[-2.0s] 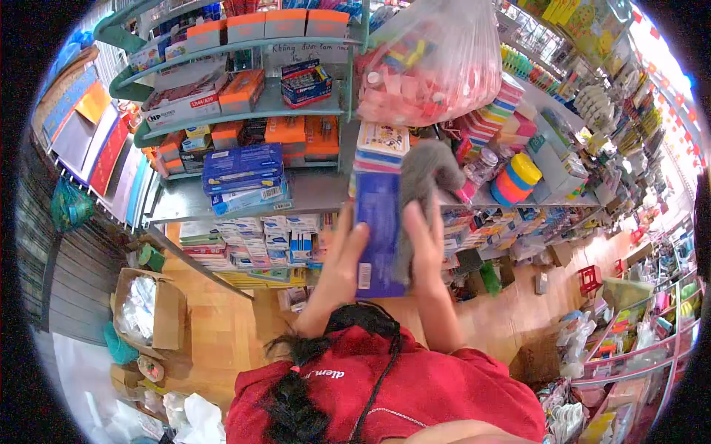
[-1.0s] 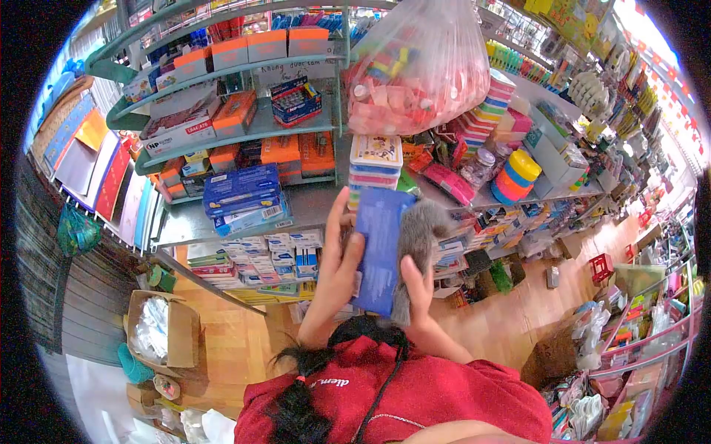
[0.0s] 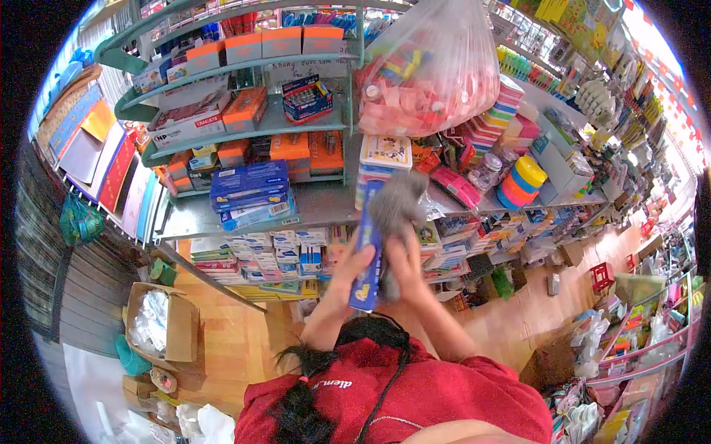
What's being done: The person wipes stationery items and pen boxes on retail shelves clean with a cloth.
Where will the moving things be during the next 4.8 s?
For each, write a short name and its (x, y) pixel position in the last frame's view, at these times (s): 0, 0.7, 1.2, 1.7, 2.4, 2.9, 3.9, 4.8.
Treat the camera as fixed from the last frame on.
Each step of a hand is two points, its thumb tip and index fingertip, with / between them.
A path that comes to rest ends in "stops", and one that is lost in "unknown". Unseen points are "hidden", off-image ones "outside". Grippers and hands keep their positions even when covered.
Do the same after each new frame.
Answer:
dark blue pen box: (369, 246) (362, 234) (359, 235) (339, 228) (345, 238) (323, 235) (374, 252) (249, 245)
gray cloth: (397, 211) (376, 222) (368, 236) (346, 242) (358, 239) (350, 234) (414, 216) (425, 241)
left hand: (362, 246)/(368, 224) (346, 233)/(367, 220) (334, 248)/(356, 233) (316, 237)/(347, 222) (318, 241)/(345, 225) (300, 244)/(321, 227) (361, 243)/(380, 235) (242, 244)/(244, 221)
right hand: (383, 244)/(384, 221) (364, 267)/(363, 234) (359, 277)/(351, 247) (344, 291)/(336, 253) (362, 271)/(350, 242) (341, 270)/(338, 241) (416, 215)/(409, 211) (439, 225)/(438, 220)

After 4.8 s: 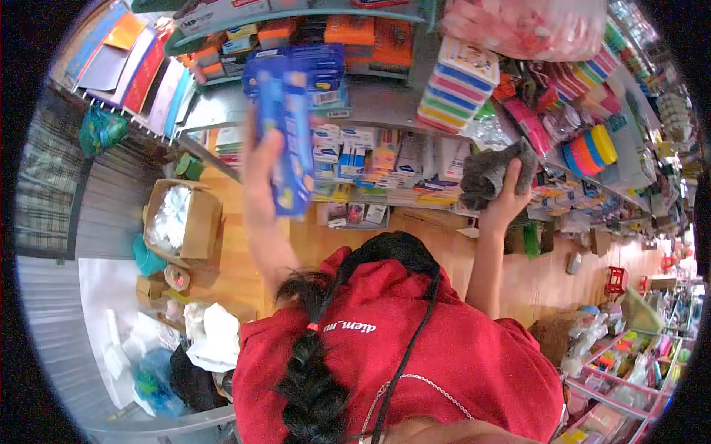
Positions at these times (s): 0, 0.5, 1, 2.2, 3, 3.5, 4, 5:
dark blue pen box: (282, 133) (229, 100) (224, 104) stops
gray cloth: (494, 174) (503, 179) (491, 193) (331, 203) (345, 192) (440, 195) (445, 206) (510, 278)
white and gray pen box: (413, 155) (413, 155) (413, 155) (414, 153) (425, 192) (410, 184) (447, 184) (489, 215)
left hand: (272, 131)/(280, 105) (209, 111)/(222, 80) (234, 116)/(243, 90) (309, 187)/(324, 178) (324, 175)/(335, 170) (462, 222)/(476, 193) (463, 231)/(464, 192) (517, 291)/(507, 233)
right hand: (515, 161)/(513, 155) (525, 166)/(521, 160) (512, 172)/(516, 162) (403, 177)/(402, 154) (435, 222)/(439, 207) (445, 222)/(444, 207) (452, 233)/(455, 211) (487, 273)/(501, 230)

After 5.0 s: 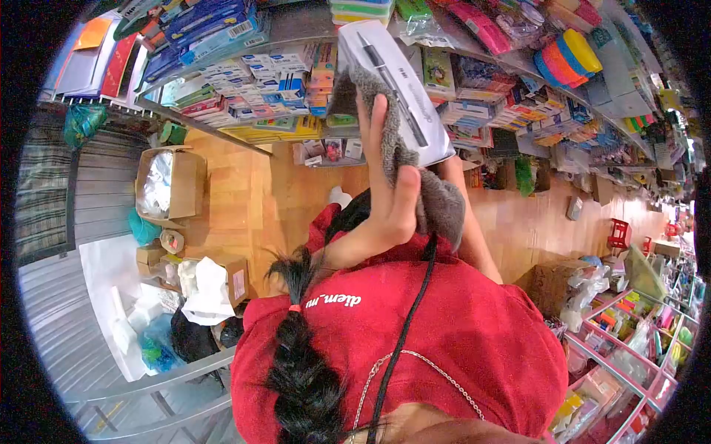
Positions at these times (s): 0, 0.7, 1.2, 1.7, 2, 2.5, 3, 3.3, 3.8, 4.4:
gray cloth: (398, 150) (345, 114) (405, 158) (427, 193) (364, 142) (349, 140) (354, 133) (355, 123) (337, 153) (406, 105)
white and gray pen box: (394, 94) (380, 124) (372, 87) (375, 109) (400, 145) (393, 155) (399, 157) (402, 150) (400, 136) (439, 127)
left hand: (407, 165)/(388, 94) (370, 93)/(391, 83) (427, 140)/(447, 128) (445, 179)/(465, 162) (380, 95)/(406, 99) (348, 86)/(376, 93) (346, 105)/(361, 66) (340, 92)/(344, 79) (315, 98)/(354, 78) (419, 105)/(400, 72)
right hand: (403, 166)/(421, 114) (386, 169)/(389, 129) (407, 169)/(405, 141) (410, 186)/(410, 155) (416, 185)/(413, 162) (413, 199)/(409, 165) (445, 190)/(421, 157) (448, 183)/(425, 155) (449, 184)/(424, 153) (460, 155)/(487, 121)

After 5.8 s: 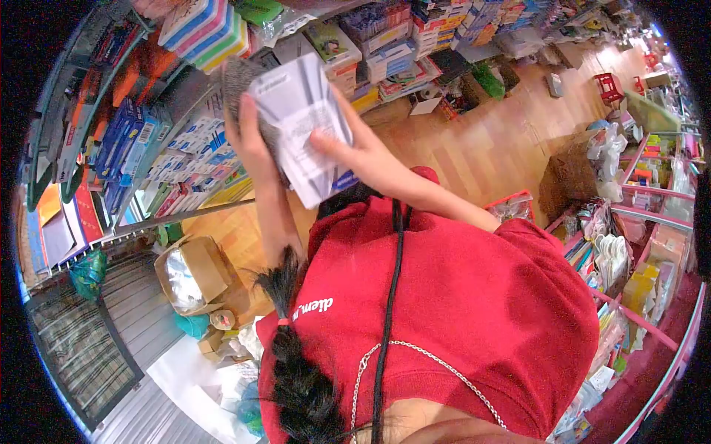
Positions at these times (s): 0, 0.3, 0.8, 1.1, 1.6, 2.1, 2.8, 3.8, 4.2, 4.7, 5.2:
gray cloth: (244, 100) (301, 132) (299, 126) (238, 100) (240, 97) (206, 118) (170, 177) (138, 206) (182, 198) (206, 209) (195, 261)
white and gray pen box: (302, 129) (329, 86) (289, 84) (291, 117) (290, 103) (257, 123) (218, 146) (209, 166) (219, 118) (208, 95) (184, 216)
left hand: (248, 98)/(239, 84) (313, 133)/(285, 97) (330, 154)/(301, 100) (247, 91)/(217, 54) (243, 71)/(211, 38) (204, 96)/(171, 70) (150, 151)/(142, 123) (123, 195)/(115, 145) (189, 204)/(162, 159) (213, 230)/(206, 200) (158, 237)/(180, 220)
right hand: (314, 139)/(329, 85) (347, 82)/(337, 70) (314, 114)/(306, 68) (307, 104)/(273, 119) (317, 103)/(280, 112) (277, 112)/(255, 134) (238, 132)/(211, 154) (206, 176)/(217, 139) (211, 139)/(226, 110) (209, 103)/(210, 98) (164, 196)/(176, 177)

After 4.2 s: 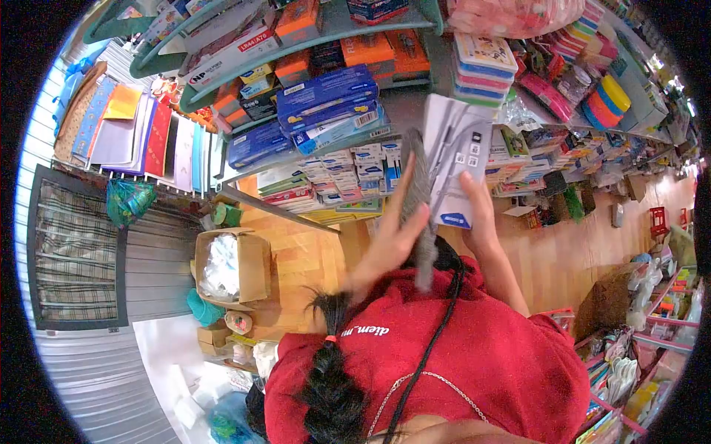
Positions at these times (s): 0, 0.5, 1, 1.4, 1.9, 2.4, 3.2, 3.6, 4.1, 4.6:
gray cloth: (417, 200) (407, 219) (348, 256) (339, 252) (272, 229) (265, 182) (265, 226) (296, 219) (352, 213) (410, 169)
white and gray pen box: (453, 161) (459, 141) (377, 213) (342, 201) (250, 180) (252, 136) stops
flat blue-gray stationery pack: hidden hidden hidden hidden hidden hidden (441, 150) (440, 155) (443, 176) (442, 174)
left hand: (428, 208)/(408, 160) (407, 238)/(409, 212) (326, 216)/(346, 215) (301, 216)/(321, 204) (220, 213)/(236, 197) (228, 151)/(246, 161) (227, 215)/(250, 205) (258, 203)/(282, 197) (321, 187)/(343, 190) (422, 181)/(434, 156)
right hand: (464, 175)/(458, 158) (479, 152)/(462, 144) (407, 188)/(384, 179) (392, 227)/(384, 172) (406, 198)/(392, 186) (467, 178)/(455, 176) (434, 181)/(438, 164) (441, 188)/(436, 174) (448, 202)/(438, 182) (447, 200)/(437, 183)

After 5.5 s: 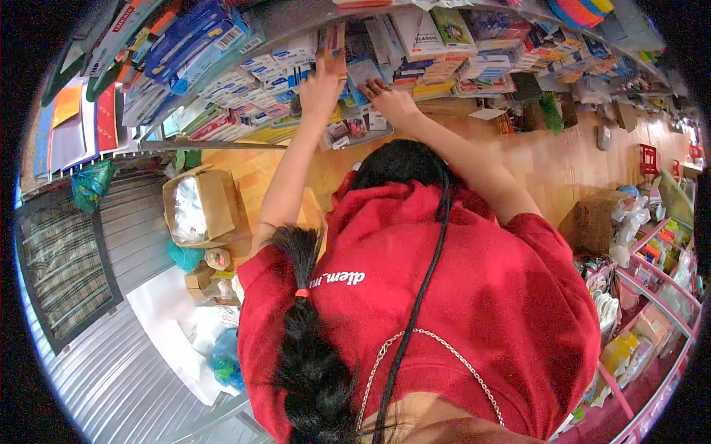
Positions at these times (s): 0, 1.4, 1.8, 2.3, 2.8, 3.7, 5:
gray cloth: hidden hidden hidden hidden hidden (321, 89) (315, 104)
flat blue-gray stationery pack: (363, 78) (354, 44) stops
orange and pink stationery pack: (332, 50) (331, 50) (339, 46) (416, 35) (412, 34) (416, 29) (416, 29)
flat pink stationery pack: hidden hidden hidden (330, 51) (330, 51) (347, 46) (331, 52)
left hand: (345, 82)/(332, 72) (342, 83)/(326, 65) (332, 84)/(327, 69) (334, 83)/(329, 69) (334, 81)/(329, 67) (310, 53)/(311, 63) (299, 66)/(307, 78)
right hand: (379, 102)/(362, 85) (347, 51)/(354, 48) (343, 51)/(352, 50) (423, 34)/(435, 35) (425, 32)/(437, 29) (361, 56)/(364, 48) (415, 40)/(421, 28)

